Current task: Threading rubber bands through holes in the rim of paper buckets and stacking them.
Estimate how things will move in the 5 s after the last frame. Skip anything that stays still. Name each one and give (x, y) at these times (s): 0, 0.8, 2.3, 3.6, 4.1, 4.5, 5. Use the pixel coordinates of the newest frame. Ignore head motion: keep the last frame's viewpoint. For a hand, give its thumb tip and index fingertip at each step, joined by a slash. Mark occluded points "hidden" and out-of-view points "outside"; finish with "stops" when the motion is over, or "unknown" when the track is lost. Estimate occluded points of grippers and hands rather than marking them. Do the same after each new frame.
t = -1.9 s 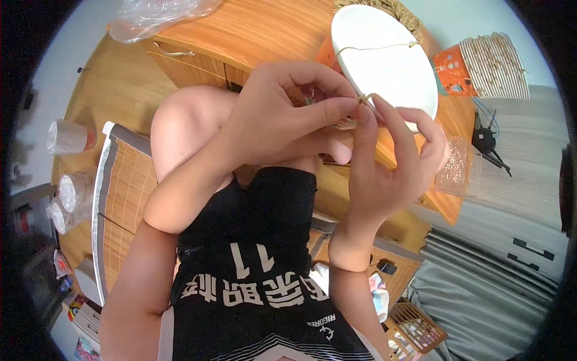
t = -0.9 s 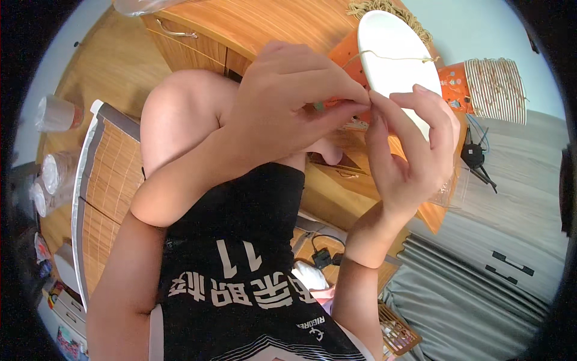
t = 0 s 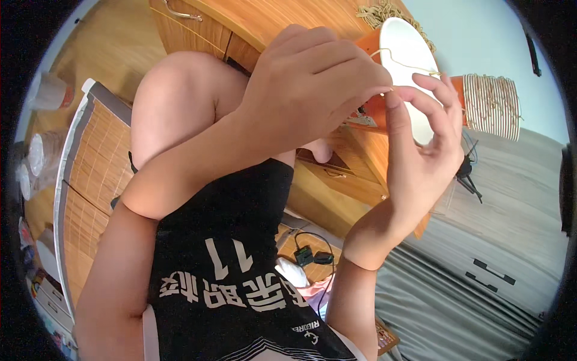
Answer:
tan elastic cord: (397, 61) (392, 57) (381, 58) (364, 47) (367, 50) (373, 51) (376, 46)
left hand: (364, 89)/(372, 84) (376, 95)/(379, 83) (352, 95)/(370, 77) (325, 83)/(336, 63) (331, 90)/(341, 75) (371, 100)/(367, 86) (375, 94)/(369, 84)
right hand: (394, 100)/(400, 94) (399, 98)/(402, 89) (373, 105)/(381, 86) (354, 94)/(332, 80) (375, 111)/(336, 123) (362, 98)/(330, 94) (328, 82)/(330, 89)

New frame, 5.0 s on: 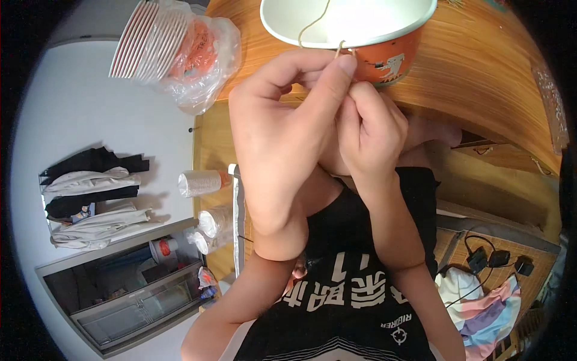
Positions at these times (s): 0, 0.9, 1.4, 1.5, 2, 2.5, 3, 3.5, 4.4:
tan elastic cord: (305, 31) (290, 36) (286, 40) (282, 39) (286, 39) (276, 41) (279, 35) (275, 41) (273, 38)
left hand: (348, 67)/(343, 61) (341, 80)/(335, 68) (339, 85)/(335, 75) (339, 83)/(333, 70) (347, 91)/(343, 80) (333, 85)/(336, 78) (324, 84)/(321, 73) (318, 81)/(312, 73) (316, 70)/(309, 63)
right hand: (325, 91)/(336, 93) (353, 83)/(362, 86) (363, 97)/(370, 82) (360, 103)/(372, 75) (365, 82)/(378, 79) (333, 66)/(334, 53) (353, 67)/(329, 59) (359, 53)/(335, 52) (358, 54)/(328, 44)

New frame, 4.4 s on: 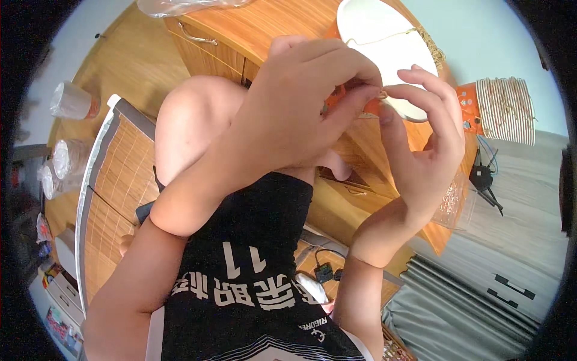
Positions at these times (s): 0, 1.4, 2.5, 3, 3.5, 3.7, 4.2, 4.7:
tan elastic cord: (359, 43) (354, 43) (357, 48) (394, 67) (439, 90) (417, 52) (395, 40) (388, 44)
left hand: (364, 94)/(364, 86) (354, 93)/(358, 86) (325, 70)/(332, 62) (355, 72)/(359, 63) (402, 123)/(417, 118) (399, 83)/(399, 77) (367, 90)/(391, 88) (371, 84)/(384, 81)
right hand: (389, 109)/(391, 93) (385, 97)/(383, 84) (391, 137)/(420, 121) (358, 94)/(331, 74) (407, 134)/(420, 128) (383, 97)/(393, 86) (386, 93)/(390, 86) (383, 94)/(389, 89)

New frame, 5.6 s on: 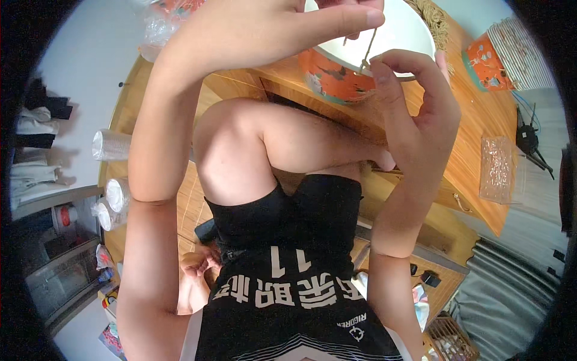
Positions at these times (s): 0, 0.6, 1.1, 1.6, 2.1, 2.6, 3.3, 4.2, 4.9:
orange paper bucket: (362, 51) (362, 51) (362, 51) (362, 51) (362, 51) (362, 51) (347, 41) (501, 45) hidden
tan elastic cord: (371, 41) (370, 36) (372, 36) (376, 41) (370, 35) (357, 26) (352, 15) (395, 4) hidden
left hand: (392, 29)/(388, 29) (374, 16)/(361, 17) (379, 10)/(376, 13) (369, 21)/(358, 22) (363, 15)/(349, 15) outside (348, 2)/outside outside unknown
right hand: (378, 70)/(381, 62) (372, 67)/(372, 68) (387, 63)/(390, 62) (386, 71)/(389, 69) (384, 66)/(390, 64) (377, 72)/(377, 69) (365, 61)/(365, 58) (527, 138)/(548, 130) unknown

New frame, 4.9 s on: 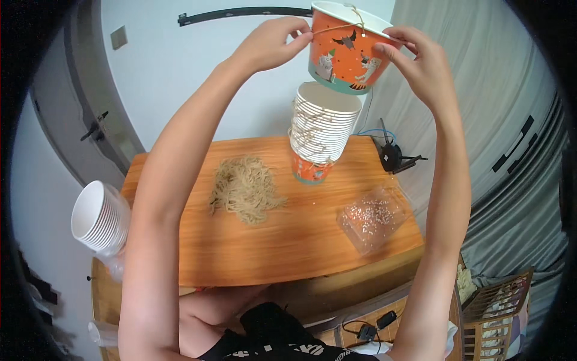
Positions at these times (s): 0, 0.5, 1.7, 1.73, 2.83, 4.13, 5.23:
orange paper bucket: (348, 50) (333, 77) (321, 96) stops
tan elastic cord: (326, 30) (318, 54) (309, 97) (309, 97) hidden hidden hidden
orange paper bucket: (88, 210) (88, 210) (88, 210) (88, 210) (89, 201) (147, 194) (264, 252)
left hand: (310, 38)/(305, 36) (306, 68)/(305, 68) (230, 199)/(237, 180) (224, 214)/(229, 195) (93, 214)/(89, 205) (110, 146)/(117, 126) (209, 254)/(211, 230)
right hand: (381, 48)/(386, 35) (356, 61)/(358, 51) (298, 87)/(306, 73) (302, 86)/(308, 73) outside (309, 309)/(308, 297) (284, 248)/(266, 232)

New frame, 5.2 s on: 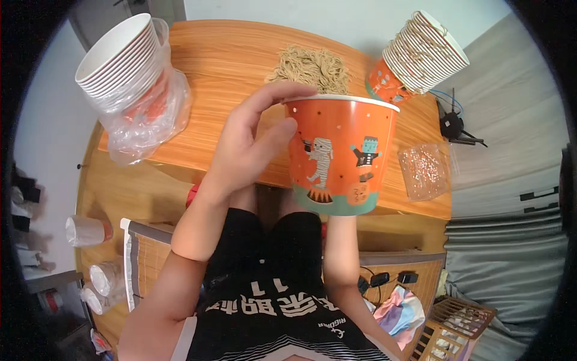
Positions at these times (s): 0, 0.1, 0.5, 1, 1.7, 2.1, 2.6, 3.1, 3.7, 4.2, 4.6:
orange paper bucket: (341, 152) (340, 156) (376, 148) (336, 152) (320, 160) (308, 154) (313, 154) (340, 169) (351, 183) (338, 179) (332, 187)
left hand: (291, 124)/(307, 91) (290, 128)/(306, 93) (282, 143)/(291, 102) (336, 170)/(288, 107) (316, 162)/(267, 112) (285, 140)/(247, 103) (270, 162)/(279, 153) (281, 197)/(282, 191) (302, 240)/(312, 229) (295, 235)/(314, 228) (298, 244)/(313, 240)
right hand: (353, 158)/(329, 135) (347, 157)/(327, 136) (383, 165)/(357, 137) (311, 190)/(381, 157) (293, 195)/(363, 158) (296, 198)/(355, 156) (291, 198)/(346, 161) (302, 209)/(344, 173) (314, 215)/(340, 210) (317, 214)/(345, 209) (337, 217)/(355, 216)

